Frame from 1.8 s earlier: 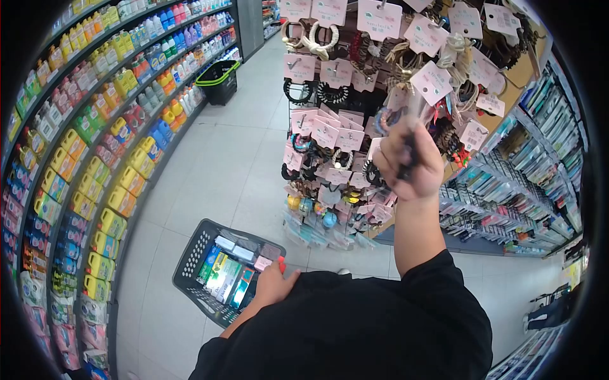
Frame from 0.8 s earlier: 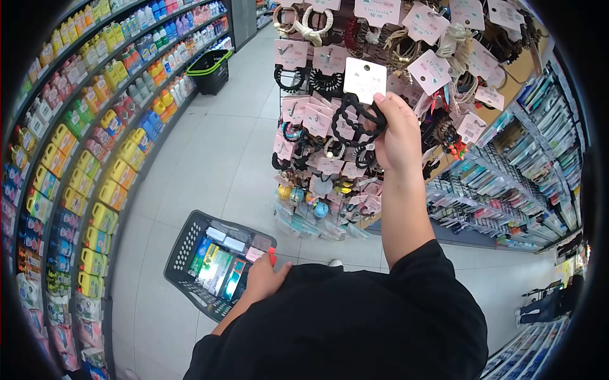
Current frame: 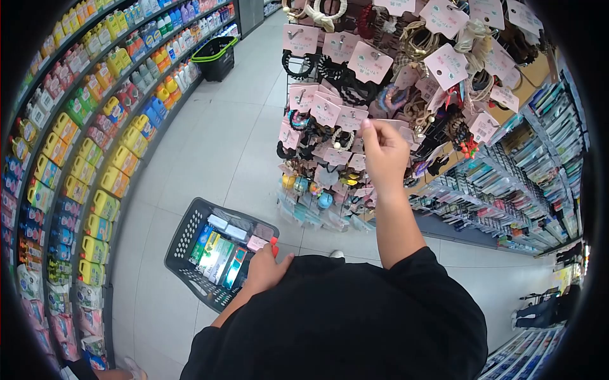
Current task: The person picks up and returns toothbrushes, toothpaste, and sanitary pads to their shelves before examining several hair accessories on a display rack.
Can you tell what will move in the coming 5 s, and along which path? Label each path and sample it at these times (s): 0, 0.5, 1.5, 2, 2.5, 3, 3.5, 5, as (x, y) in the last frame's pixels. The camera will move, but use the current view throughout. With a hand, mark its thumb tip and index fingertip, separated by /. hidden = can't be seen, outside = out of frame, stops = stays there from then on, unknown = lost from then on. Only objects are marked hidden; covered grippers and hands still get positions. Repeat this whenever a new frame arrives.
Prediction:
pearl braided hair tie on pink card: (347, 128) (348, 126) (360, 138) (453, 160) (361, 150) (361, 134) (357, 124) (361, 119)
gray pom-pom hair tie on pink card: (331, 167) (331, 167) (331, 167) (331, 167) (331, 167) (331, 167) (331, 167) (367, 170)
right hand: (363, 125)/(362, 127) (352, 134)/(354, 132) (374, 131)/(367, 134) (433, 152)/(432, 157) (375, 139)/(367, 141) (373, 130)/(366, 133) (366, 128)/(367, 127) (374, 171)/(370, 171)

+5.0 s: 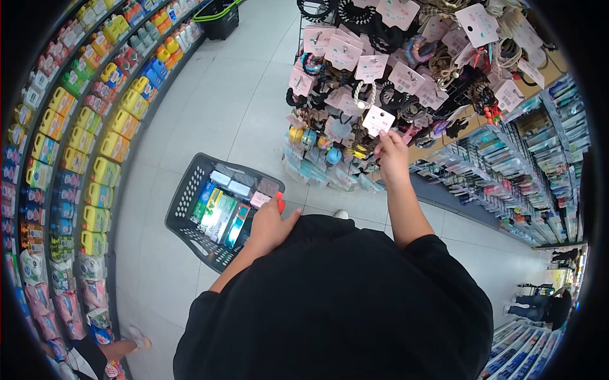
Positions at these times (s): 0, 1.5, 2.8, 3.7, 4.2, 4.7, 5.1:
gray pom-pom hair tie on pink card: (375, 127) (377, 125) (361, 119) (348, 125) (360, 131) (370, 119) (369, 117)
right hand: (382, 130)/(378, 131) (385, 126)/(383, 128) (371, 116)/(368, 113) (357, 142)/(357, 135) (364, 130)/(364, 129) (377, 117)/(377, 116) (380, 115)/(380, 114)

